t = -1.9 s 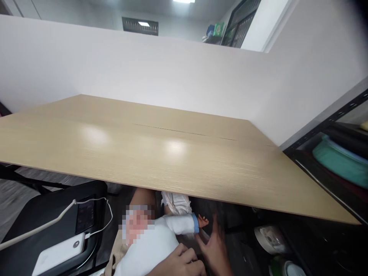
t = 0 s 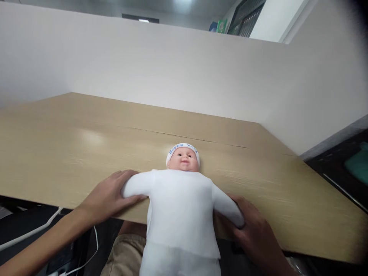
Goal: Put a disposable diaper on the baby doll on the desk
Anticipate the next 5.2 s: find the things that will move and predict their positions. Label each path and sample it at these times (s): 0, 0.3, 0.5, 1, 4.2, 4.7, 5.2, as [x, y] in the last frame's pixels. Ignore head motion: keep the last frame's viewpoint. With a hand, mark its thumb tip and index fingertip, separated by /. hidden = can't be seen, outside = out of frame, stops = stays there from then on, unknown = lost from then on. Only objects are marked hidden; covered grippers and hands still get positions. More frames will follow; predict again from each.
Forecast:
baby doll in white outfit: [182, 215] [181, 193] [178, 167] [179, 136] [178, 129] stops
left hand: [144, 193]/[142, 177] [148, 177]/[143, 167] [153, 156]/[146, 150] [161, 130]/[153, 127] unknown
right hand: [221, 209]/[221, 199] [212, 187]/[214, 183] [203, 163]/[206, 161] [195, 135]/[199, 136] unknown

